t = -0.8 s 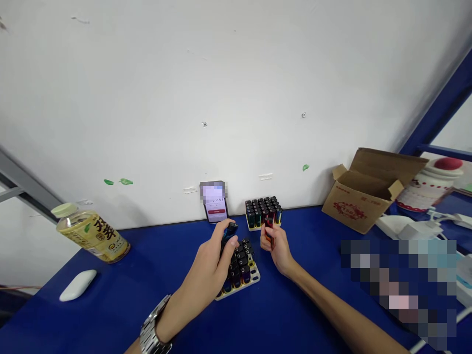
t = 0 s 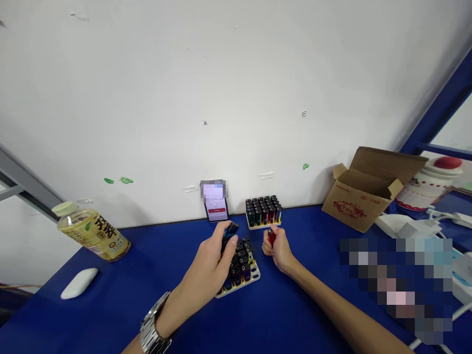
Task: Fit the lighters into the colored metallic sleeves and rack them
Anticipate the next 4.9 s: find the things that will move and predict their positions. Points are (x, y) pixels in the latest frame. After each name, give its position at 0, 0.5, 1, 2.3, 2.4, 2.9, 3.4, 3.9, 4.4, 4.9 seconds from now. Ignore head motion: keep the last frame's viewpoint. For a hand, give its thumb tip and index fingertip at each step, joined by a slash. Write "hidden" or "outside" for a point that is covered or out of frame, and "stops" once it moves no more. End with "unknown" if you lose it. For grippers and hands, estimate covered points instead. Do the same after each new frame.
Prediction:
red metallic lighter: (271, 237) (258, 236) (255, 254) (252, 263) (252, 263) (252, 263) hidden hidden hidden hidden
blue metallic lighter: (229, 233) (228, 234) (228, 234) (218, 247) (217, 247) (219, 247) (250, 255) (261, 265) (257, 264) (256, 268)
left hand: (237, 236)/(237, 225) (237, 236)/(237, 229) (237, 235)/(236, 230) (227, 242)/(212, 259) (226, 243)/(212, 259) (230, 243)/(216, 256) (250, 274)/(244, 239) (222, 283)/(201, 247) (225, 284)/(215, 252) (227, 286)/(214, 252)
right hand: (269, 222)/(272, 246) (260, 233)/(257, 240) (258, 252)/(253, 262) (255, 253)/(260, 264) (255, 253)/(260, 264) (257, 252)/(261, 261) (256, 255)/(251, 255) (263, 262)/(258, 268) (265, 260)/(264, 265) (269, 222)/(282, 217)

